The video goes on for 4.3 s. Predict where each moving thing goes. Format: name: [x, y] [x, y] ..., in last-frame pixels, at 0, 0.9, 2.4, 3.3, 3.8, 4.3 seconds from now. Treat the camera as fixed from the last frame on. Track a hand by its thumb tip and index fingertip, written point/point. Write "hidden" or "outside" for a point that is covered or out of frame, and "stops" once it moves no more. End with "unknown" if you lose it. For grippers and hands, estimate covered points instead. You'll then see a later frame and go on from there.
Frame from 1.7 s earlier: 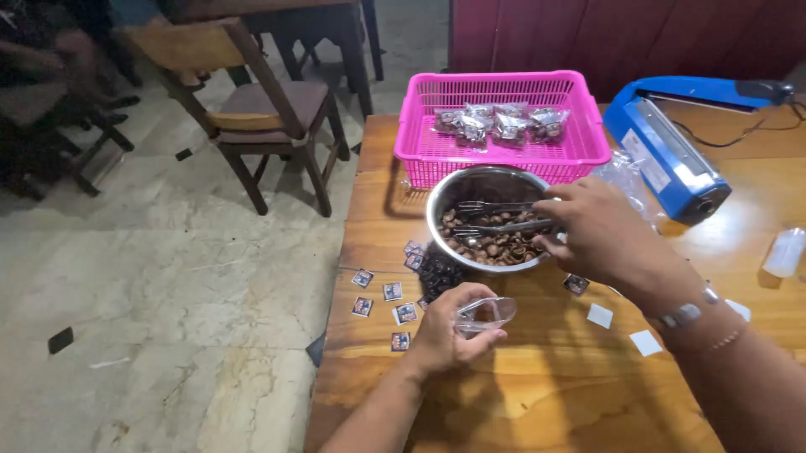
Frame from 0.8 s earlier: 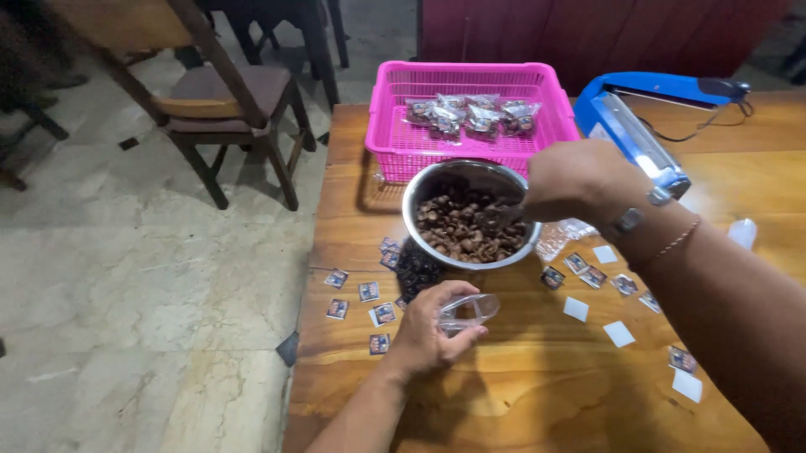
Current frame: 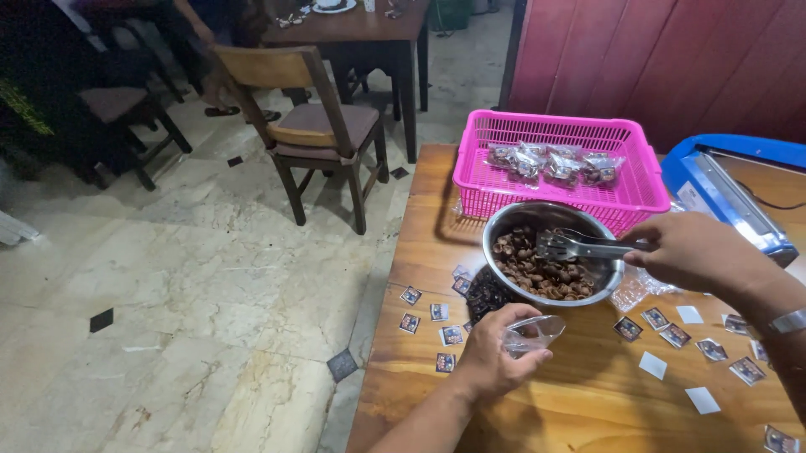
black and metal tongs: [602, 248] [606, 247] [606, 321] [604, 330] [611, 280] [579, 262]
small clear plastic bag: [531, 335] [516, 322] [508, 325] [519, 332] stops
left hand: [548, 354]/[543, 320] [539, 339]/[528, 308] [536, 325]/[515, 317] [531, 342]/[534, 312] [548, 346]/[535, 322] [548, 348]/[519, 324]
right hand: [623, 253]/[620, 249] [634, 260]/[626, 252] [653, 347]/[623, 315] [645, 356]/[624, 318] [656, 308]/[641, 273] [592, 281]/[603, 275]

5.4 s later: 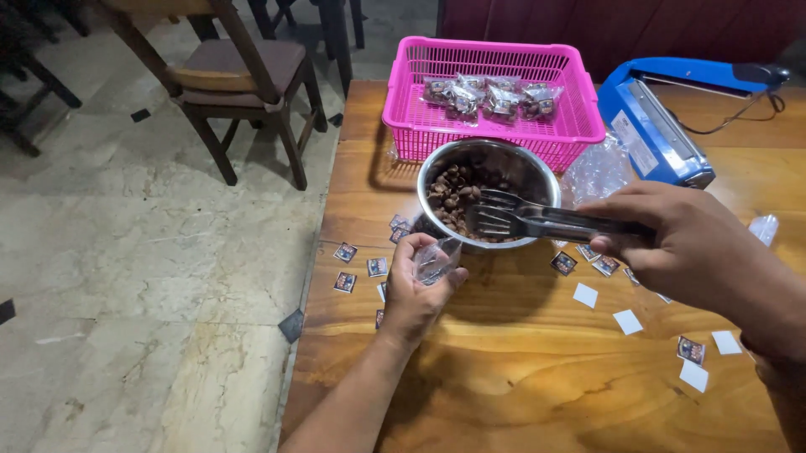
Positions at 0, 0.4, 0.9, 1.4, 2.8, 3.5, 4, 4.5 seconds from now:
black and metal tongs: [557, 223] [546, 241] [510, 257] [512, 258] [542, 221] [470, 237] [465, 252] [466, 249]
small clear plastic bag: [436, 260] [445, 266] [452, 276] [454, 275] [455, 278] [464, 273] [468, 285] [466, 285]
left hand: [463, 270]/[437, 246] [473, 277]/[445, 250] [483, 291]/[461, 258] [480, 289]/[459, 255] [443, 265]/[460, 249] [478, 285]/[468, 266] [475, 288]/[479, 282] [471, 278]/[479, 280]
right hand: [595, 243]/[578, 211] [627, 244]/[591, 225] [562, 250]/[552, 236] [580, 252]/[550, 237] [557, 271]/[535, 232] [488, 261]/[489, 251] [496, 268]/[480, 252] [504, 265]/[485, 253]

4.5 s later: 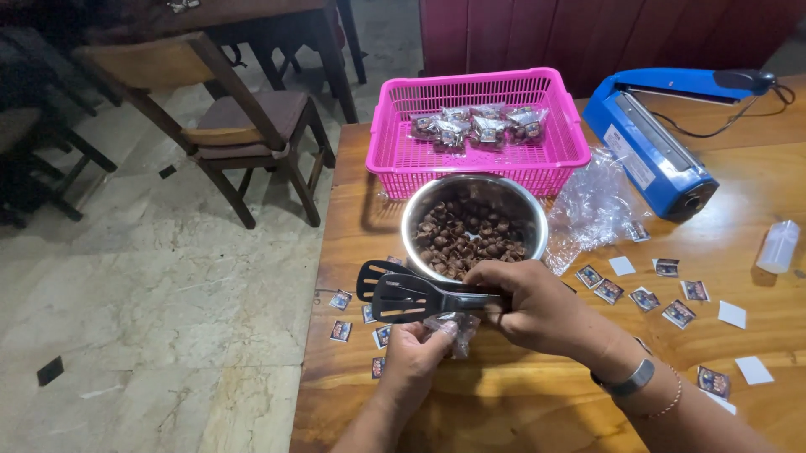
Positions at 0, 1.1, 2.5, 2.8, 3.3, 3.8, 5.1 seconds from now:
black and metal tongs: [448, 297] [450, 289] [496, 224] [526, 203] [488, 217] [515, 239] [519, 236]
small clear plastic bag: [453, 332] [453, 329] [453, 316] [455, 315] [453, 315] [439, 309] [434, 309]
left hand: [460, 324]/[470, 323] [465, 344]/[465, 310] [461, 330]/[457, 305] [463, 331]/[457, 294] [466, 335]/[456, 295] [456, 327]/[442, 284] [454, 327]/[439, 285]
right hand: [488, 310]/[466, 301] [476, 309]/[460, 298] [523, 285]/[499, 246] [558, 228]/[547, 207] [519, 230]/[513, 227] [553, 257]/[534, 231] [555, 265]/[535, 221]

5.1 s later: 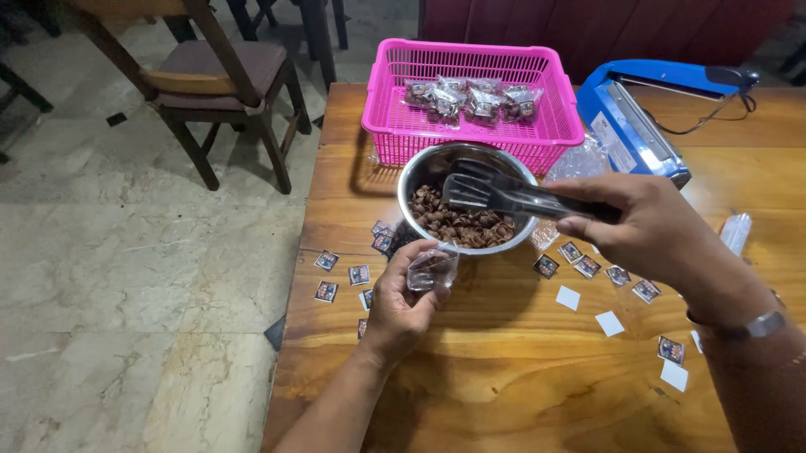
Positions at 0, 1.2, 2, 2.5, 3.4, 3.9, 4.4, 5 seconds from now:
black and metal tongs: [526, 200] [531, 229] [530, 255] [562, 226] [532, 209] [508, 202] stops
small clear plastic bag: [431, 271] [425, 270] [449, 277] [441, 274] [437, 275] [436, 274] [474, 313] [475, 306]
left hand: [449, 289]/[437, 247] [442, 281]/[431, 243] [455, 298]/[451, 254] [453, 289]/[441, 246] [446, 287]/[438, 249] [442, 290]/[441, 243] [483, 329]/[495, 286] [476, 317]/[477, 296]
right hand: [556, 231]/[540, 188] [575, 255]/[547, 210] [620, 247]/[557, 230] [604, 229]/[570, 194] [566, 228]/[546, 204] [495, 244]/[477, 229] [498, 299]/[491, 303] [513, 296]/[509, 306]

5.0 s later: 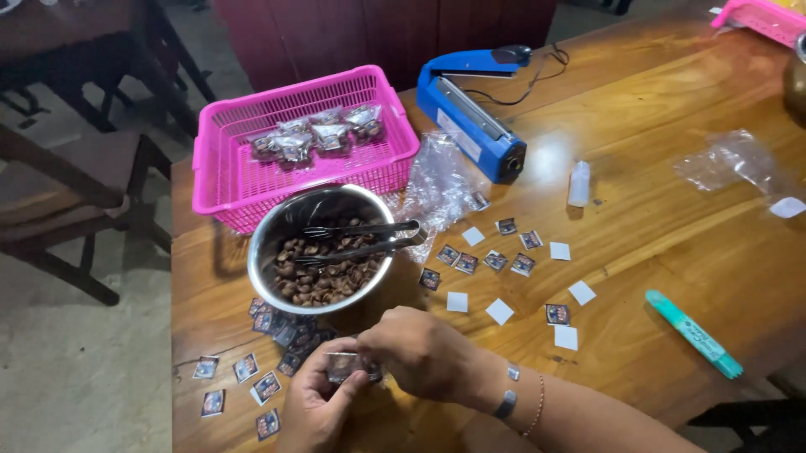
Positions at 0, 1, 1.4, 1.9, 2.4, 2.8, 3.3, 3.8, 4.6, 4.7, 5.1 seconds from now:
small clear plastic bag: [349, 367] [351, 372] [350, 375] [354, 373] [353, 366] [358, 346] [356, 341] [357, 371] [363, 412] [364, 412] [349, 415]
left hand: [363, 371]/[362, 346] [379, 390]/[364, 333] [378, 390]/[365, 345] [377, 386]/[370, 358] [377, 381]/[364, 347] [356, 371]/[345, 330] [354, 370]/[331, 318] [341, 376]/[337, 379] [339, 403]/[347, 400] [338, 405]/[336, 407] [315, 404]/[330, 390]
right hand: [369, 350]/[371, 360] [374, 362]/[348, 347] [367, 364]/[353, 355] [375, 353]/[359, 348] [367, 350]/[359, 335] [370, 349]/[360, 327] [373, 372]/[359, 317] [370, 409]/[341, 352] [376, 407]/[385, 414] [376, 410]/[385, 410] [368, 407]/[380, 412]

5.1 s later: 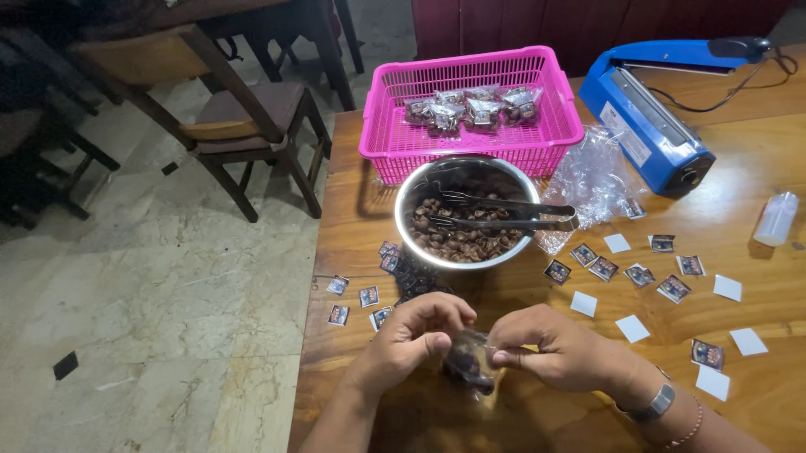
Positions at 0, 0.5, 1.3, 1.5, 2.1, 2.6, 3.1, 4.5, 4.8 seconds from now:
black and metal tongs: [502, 214] [502, 214] [486, 214] [476, 217] [530, 222] [562, 256] [579, 296] [532, 228] [571, 257]
small clear plastic bag: [471, 361] [478, 334] [458, 298] [460, 298] [450, 301] [448, 310] stops
left hand: [450, 338]/[458, 334] [486, 356]/[492, 318] [466, 320]/[461, 286] [468, 321]/[461, 286] [476, 323]/[453, 286] [475, 328]/[450, 283] [482, 336]/[453, 286] stops
right hand: [491, 361]/[495, 372] [496, 338]/[495, 342] [514, 233]/[514, 224] [508, 234]/[509, 233] [563, 240]/[547, 222] [605, 278]/[568, 244] [633, 318]/[587, 275] [562, 249]/[542, 230] [612, 288]/[584, 250]

